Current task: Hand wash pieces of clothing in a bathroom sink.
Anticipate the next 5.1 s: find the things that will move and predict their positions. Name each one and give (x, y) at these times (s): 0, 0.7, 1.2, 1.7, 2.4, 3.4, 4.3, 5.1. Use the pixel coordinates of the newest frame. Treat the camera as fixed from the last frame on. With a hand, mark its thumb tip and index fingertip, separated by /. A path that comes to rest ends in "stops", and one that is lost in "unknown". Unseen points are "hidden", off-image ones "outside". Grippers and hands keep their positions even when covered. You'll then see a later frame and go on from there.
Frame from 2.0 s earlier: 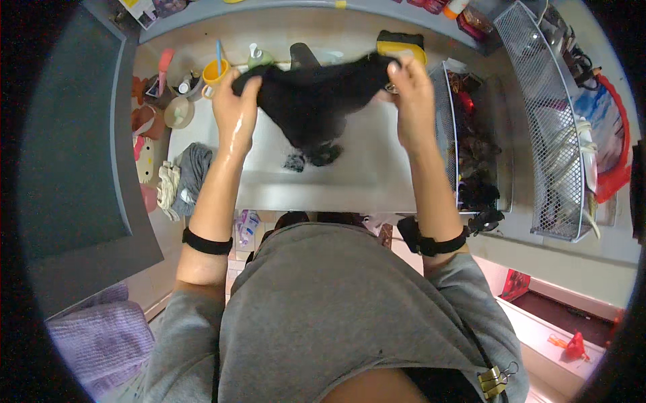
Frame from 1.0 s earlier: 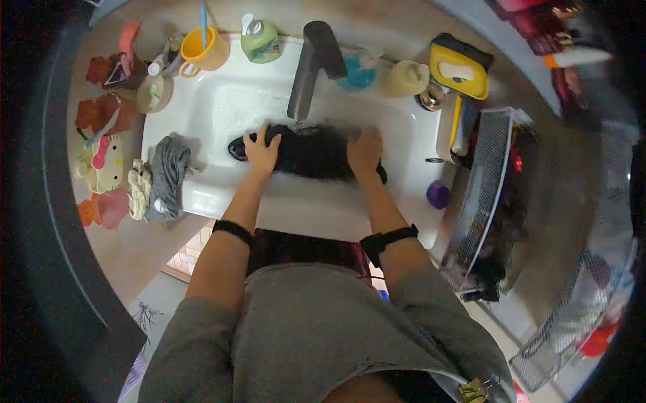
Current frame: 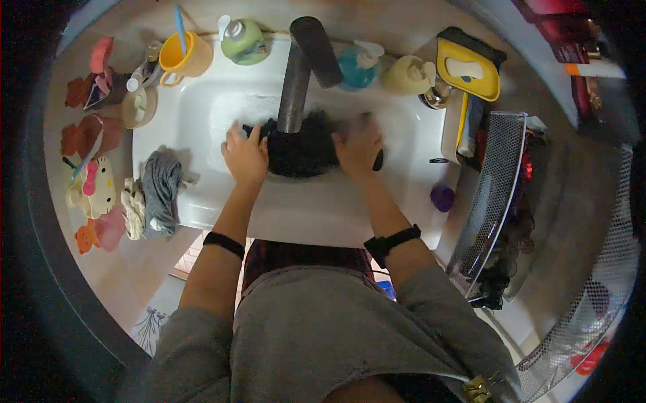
black garment: (305, 149) (307, 148) (329, 242) (472, 193) (306, 198) (273, 177) (252, 156) (263, 166)
left hand: (268, 143)/(258, 130) (272, 139)/(265, 131) (353, 213)/(347, 140) unknown
right hand: (341, 131)/(365, 114) (346, 138)/(354, 125) (406, 191)/(431, 159) (332, 180)/(388, 122) (300, 218)/(320, 180) (310, 184)/(302, 154) (290, 207)/(285, 170) (286, 202)/(279, 193)

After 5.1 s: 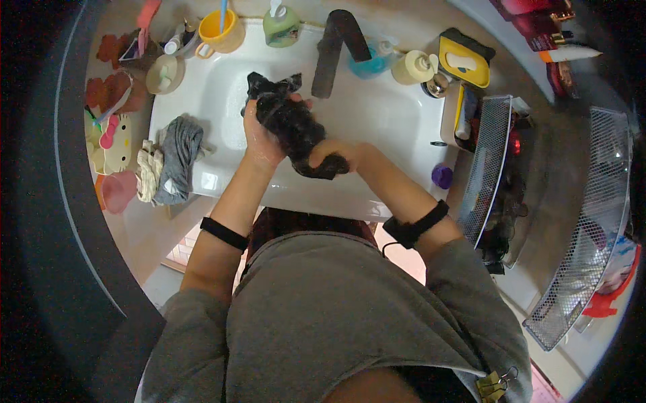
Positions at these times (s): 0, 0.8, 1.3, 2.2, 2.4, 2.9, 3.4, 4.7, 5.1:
black garment: (293, 126) (283, 169) (296, 178) (280, 165) (275, 170) (259, 164) (263, 178) (263, 187) (261, 162)
left hand: (267, 94)/(289, 94) (305, 125)/(317, 148) (327, 174)/(321, 168) (295, 170)/(278, 156) (297, 176)/(281, 176) (272, 172)/(255, 158) (271, 186)/(256, 159) (273, 190)/(260, 163) (273, 176)/(261, 149)
right hand: (310, 159)/(301, 155) (333, 113)/(291, 98) (292, 143)/(291, 135) (284, 137)/(287, 126) (272, 140)/(277, 146) (289, 121)/(290, 118) (310, 118)/(310, 111) (308, 126)/(305, 119) (330, 158)/(335, 132)

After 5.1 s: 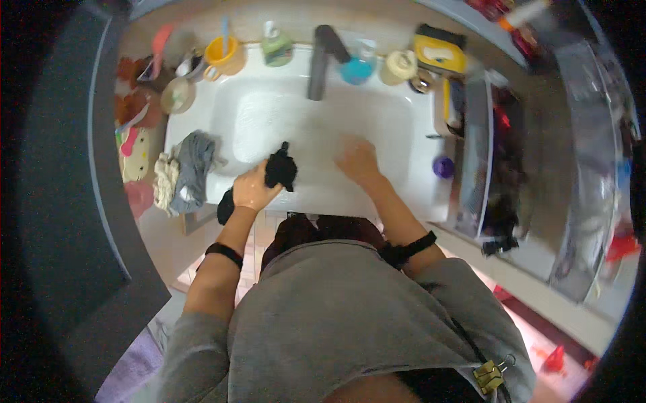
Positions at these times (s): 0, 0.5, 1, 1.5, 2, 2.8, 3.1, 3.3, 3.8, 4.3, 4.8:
black garment: (271, 175) (335, 161) (400, 179) (405, 185) stops
black and white striped garment: hidden hidden (379, 285) (379, 285) (360, 290) (340, 153) (322, 135) (319, 119) (301, 97) (294, 88) (299, 101)
left hand: (282, 183)/(270, 159) (331, 130)/(348, 147) (296, 191)/(300, 186) (268, 186)/(269, 188) (259, 193)/(261, 192) (273, 149)/(252, 113) (290, 176)/(287, 140) (294, 162)/(291, 130) (315, 147)/(310, 124) (312, 138)/(310, 124) (312, 145)/(313, 133)
right hand: (333, 162)/(336, 139) (337, 215)/(368, 161) (419, 222)/(436, 199) (354, 281)/(377, 273) (367, 266)/(366, 266) (441, 162)/(423, 121) (370, 154)/(383, 132) (342, 148)/(349, 118) (319, 146)/(323, 118) (320, 137)/(337, 110) (326, 148)/(345, 126)

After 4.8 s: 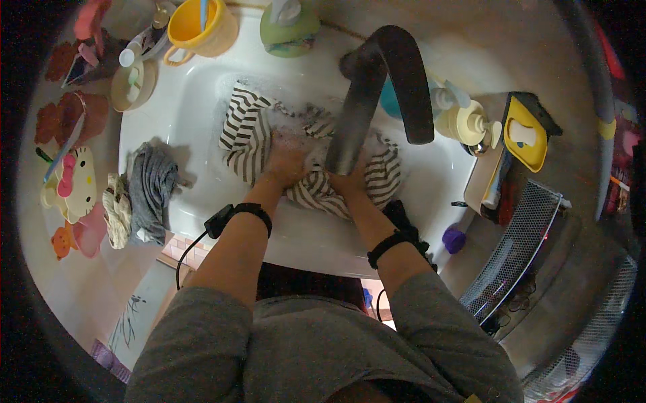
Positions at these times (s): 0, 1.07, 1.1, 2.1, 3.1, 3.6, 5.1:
black and white striped garment: (309, 163) (316, 169) (308, 173) (304, 243) (369, 193) (363, 211) (332, 278)
left hand: (309, 157)/(313, 140) (287, 155)/(280, 132) (285, 154)/(279, 135) (264, 143)/(298, 152) (323, 160)/(320, 133) (311, 141)/(304, 122) (281, 197)/(271, 172)
right hand: (326, 164)/(357, 140) (303, 160)/(313, 129) (303, 159)/(313, 130) (299, 171)/(307, 153) (325, 160)/(339, 130) (351, 151)/(365, 132) (327, 190)/(331, 171)

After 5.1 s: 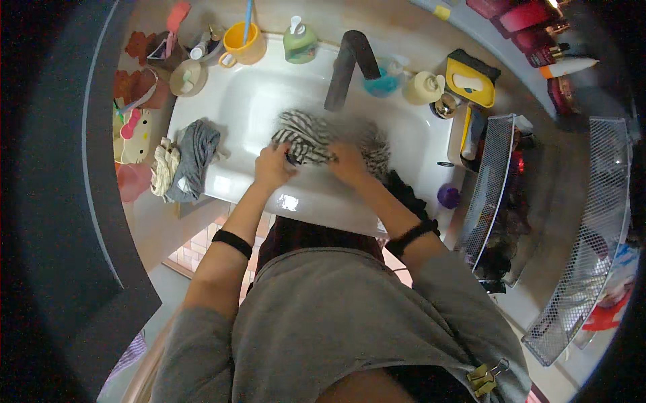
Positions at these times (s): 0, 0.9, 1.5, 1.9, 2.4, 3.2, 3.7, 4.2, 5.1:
black and white striped garment: (325, 141) (323, 137) (320, 138) (332, 143) (345, 151) (325, 156) (333, 142) (398, 93) (335, 147)
left hand: (297, 169)/(289, 148) (249, 126)/(250, 136) (277, 102)/(281, 100) (305, 131)/(308, 126) (313, 139)/(322, 100) (297, 142)/(298, 133) (267, 137)/(273, 120) (202, 64)/(243, 15) (281, 130)/(312, 129)
right hand: (333, 164)/(335, 149) (418, 144)/(427, 143) (348, 140)/(357, 120) (322, 157)/(330, 140) (317, 150)/(335, 137) (344, 163)/(344, 130) (406, 132)/(402, 122) (572, 53)/(544, 17) (323, 165)/(322, 165)

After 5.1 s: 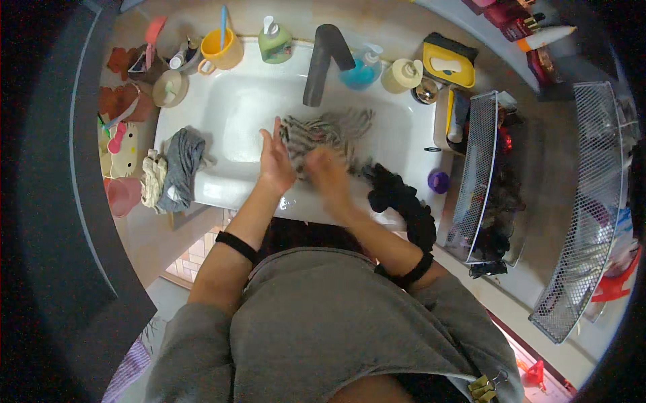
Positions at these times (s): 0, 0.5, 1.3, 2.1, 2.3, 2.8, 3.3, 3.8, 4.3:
black and white striped garment: (321, 141) (327, 140) (322, 149) (331, 131) (335, 136) (331, 136) (320, 136) (323, 151) (318, 145)
left hand: (266, 129)/(297, 126) (297, 141)/(305, 142) (302, 132)/(336, 138) (329, 133)/(341, 131) (319, 130)/(340, 137) (329, 147)/(339, 151) (344, 158)/(332, 152) (320, 129)/(338, 132) (312, 140)/(326, 142)
right hand: (310, 160)/(309, 160) (300, 133)/(305, 135) (294, 186)/(310, 163) (316, 137)/(328, 133) (340, 133)/(342, 129) (336, 139)/(344, 138) (335, 145)/(346, 131) (317, 160)/(327, 151) (311, 149)/(318, 148)

